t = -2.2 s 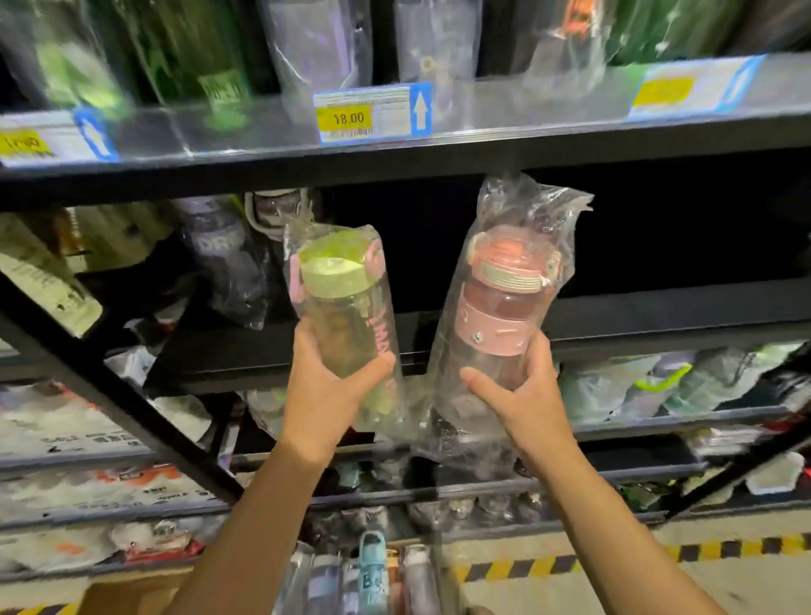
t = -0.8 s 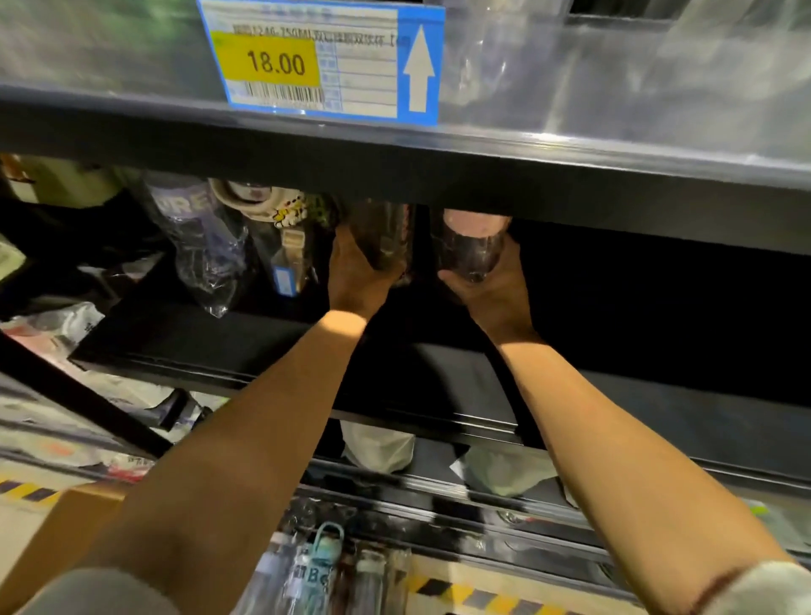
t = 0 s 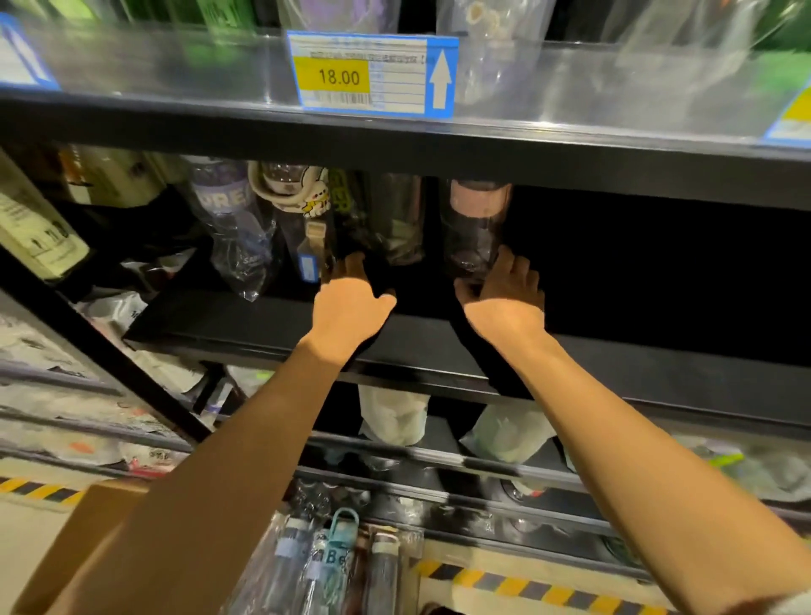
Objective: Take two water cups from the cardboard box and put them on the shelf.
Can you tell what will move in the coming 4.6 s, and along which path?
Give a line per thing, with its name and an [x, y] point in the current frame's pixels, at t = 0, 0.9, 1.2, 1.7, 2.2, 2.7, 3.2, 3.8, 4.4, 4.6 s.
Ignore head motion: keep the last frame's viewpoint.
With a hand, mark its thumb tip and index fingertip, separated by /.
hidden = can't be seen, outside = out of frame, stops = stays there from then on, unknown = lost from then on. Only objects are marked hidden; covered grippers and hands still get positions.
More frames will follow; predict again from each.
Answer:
teal bottle with bear and handle: [337, 562] [337, 562] [337, 562] [337, 562] [338, 563] [296, 585] outside outside [653, 486] [633, 389]
clear CHEER bottle with blue and white lid: [383, 574] [383, 574] [383, 574] [383, 574] [385, 586] [371, 601] outside outside outside outside
left hand: [389, 292]/[361, 284] [201, 598]/[198, 552] outside/[227, 605] [332, 597]/[313, 571] [348, 594]/[325, 556] outside/[289, 578] outside/[203, 599] outside/[385, 609] [683, 556]/[582, 393] [654, 453]/[589, 329]
right hand: [458, 284]/[503, 254] [279, 604]/[330, 549] outside/[338, 595] [346, 614]/[383, 598] [368, 604]/[406, 590] outside/[394, 602] outside outside [771, 600]/outside [717, 479]/[797, 412]

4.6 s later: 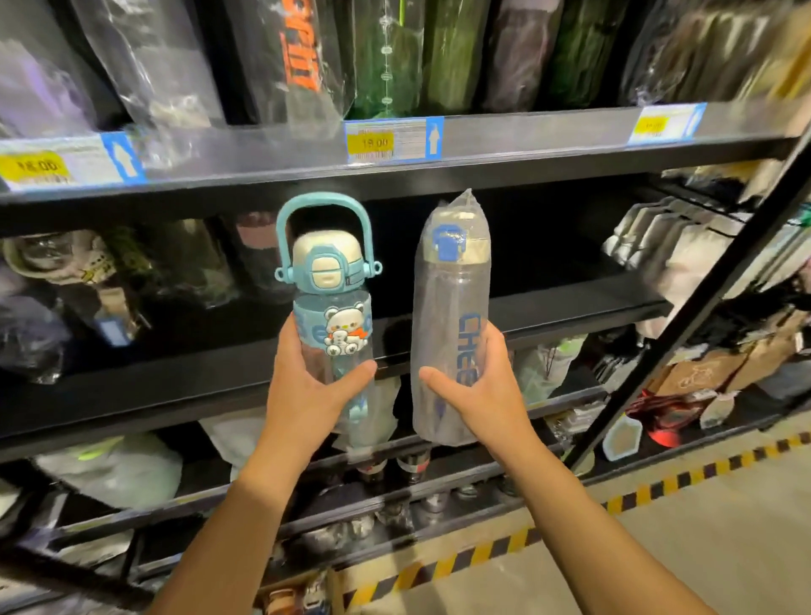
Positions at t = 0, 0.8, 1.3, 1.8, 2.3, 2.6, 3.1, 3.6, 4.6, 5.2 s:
teal bottle with bear and handle: [333, 327] [360, 267] [355, 260] [341, 240] [338, 243] [340, 240] [335, 230] stops
clear CHEER bottle with blue and white lid: [451, 323] [432, 265] [431, 258] [405, 237] [393, 235] [393, 235] [388, 227] stops
left hand: [376, 366]/[322, 302] [385, 298]/[346, 268] [377, 309]/[344, 285] [362, 276]/[326, 251] [354, 259]/[318, 244] [358, 263]/[313, 243] [343, 338]/[315, 326] [288, 525]/[256, 516] outside outside
right hand: [423, 370]/[462, 315] [411, 292]/[443, 281] [411, 304]/[429, 298] [391, 270]/[414, 237] [372, 248]/[394, 225] [376, 252]/[410, 223] [393, 328]/[424, 303] [390, 477]/[412, 423] outside outside

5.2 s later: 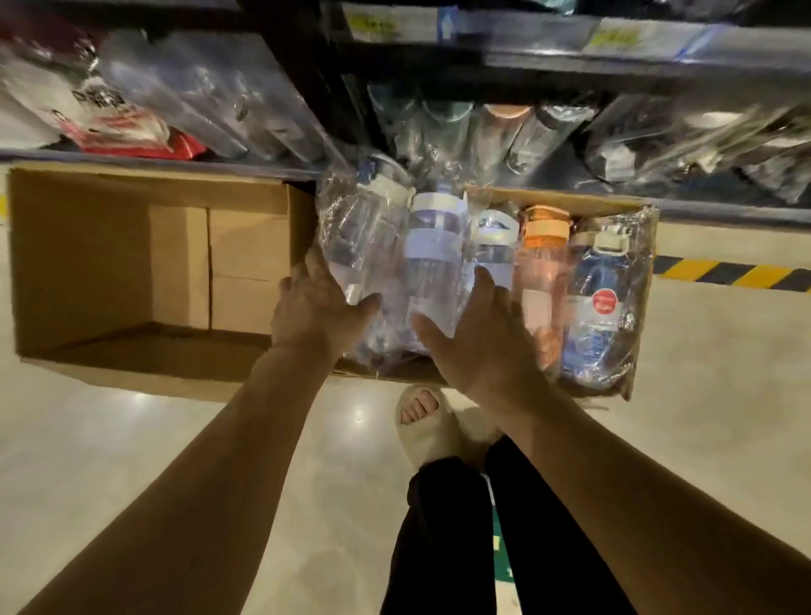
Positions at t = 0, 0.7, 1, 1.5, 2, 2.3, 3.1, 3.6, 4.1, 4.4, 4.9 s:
clear bottle with cream and blue lid: [364, 241] [357, 261] [301, 307] hidden hidden hidden hidden hidden hidden hidden hidden
clear bottle with lavender-blue band: [432, 264] [436, 264] [480, 302] hidden hidden hidden hidden hidden hidden hidden hidden
left hand: [380, 297]/[315, 248] [385, 293]/[339, 252] [382, 329]/[328, 276] unknown
right hand: [408, 309]/[474, 262] [404, 278]/[463, 252] [434, 338]/[499, 293] unknown

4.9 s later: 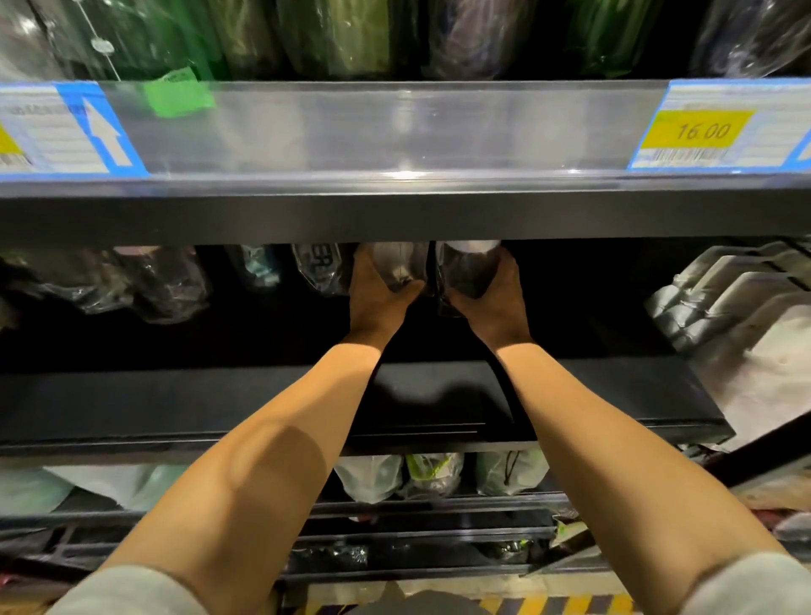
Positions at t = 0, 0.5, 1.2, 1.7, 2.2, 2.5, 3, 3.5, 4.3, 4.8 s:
left hand: [420, 286]/[379, 239] [417, 275]/[370, 232] [319, 385]/[299, 346] outside outside outside outside outside outside outside
right hand: [446, 291]/[491, 251] [445, 283]/[500, 244] [415, 402]/[468, 366] outside outside outside outside outside outside outside

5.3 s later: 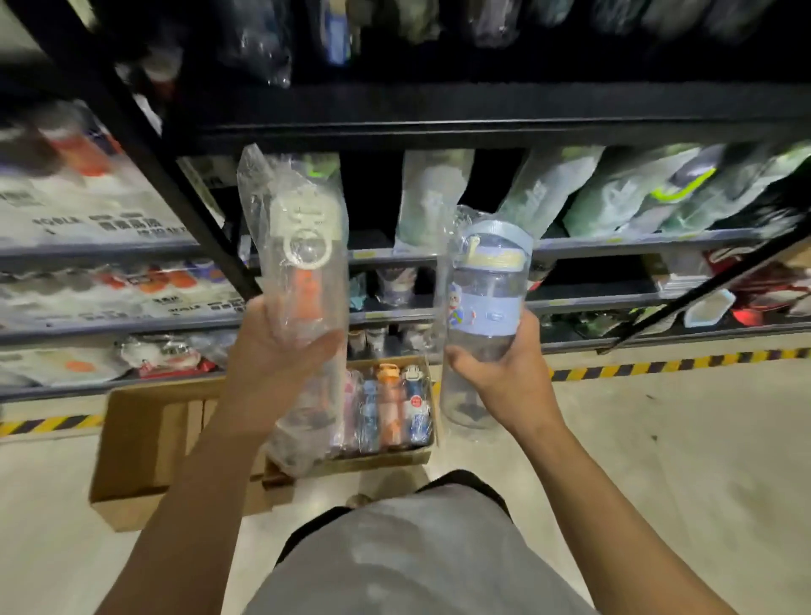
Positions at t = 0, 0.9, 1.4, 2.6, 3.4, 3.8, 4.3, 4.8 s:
clear bottle with pale ring lid and orange print: [304, 317] [794, 189] outside outside [810, 16] [797, 11] outside outside
clear bottle with blue handle and cartoon band: [483, 322] outside outside outside outside outside outside outside
left hand: [344, 335]/[305, 306] outside/[766, 164] outside outside outside outside outside outside/[794, 113]
right hand: [449, 352]/[496, 308] outside outside outside outside outside outside outside

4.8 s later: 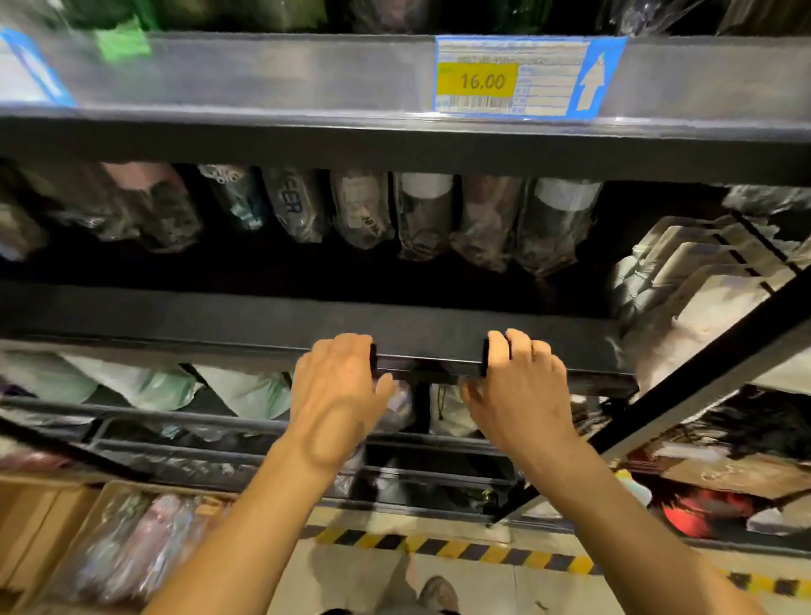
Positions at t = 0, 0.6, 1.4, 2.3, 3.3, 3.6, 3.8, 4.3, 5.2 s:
pink bottle with Hi band: [143, 545] [143, 545] [143, 545] [148, 538] outside outside outside outside outside
orange bottle: hidden hidden [0, 547] [172, 543] outside outside outside outside outside
left hand: [392, 374]/[373, 366] outside outside [147, 562]/[135, 545] outside outside outside outside outside
right hand: [461, 376]/[494, 333] outside/[166, 580] [13, 577]/[68, 531] [152, 565]/[199, 554] outside/[22, 554] outside outside outside outside

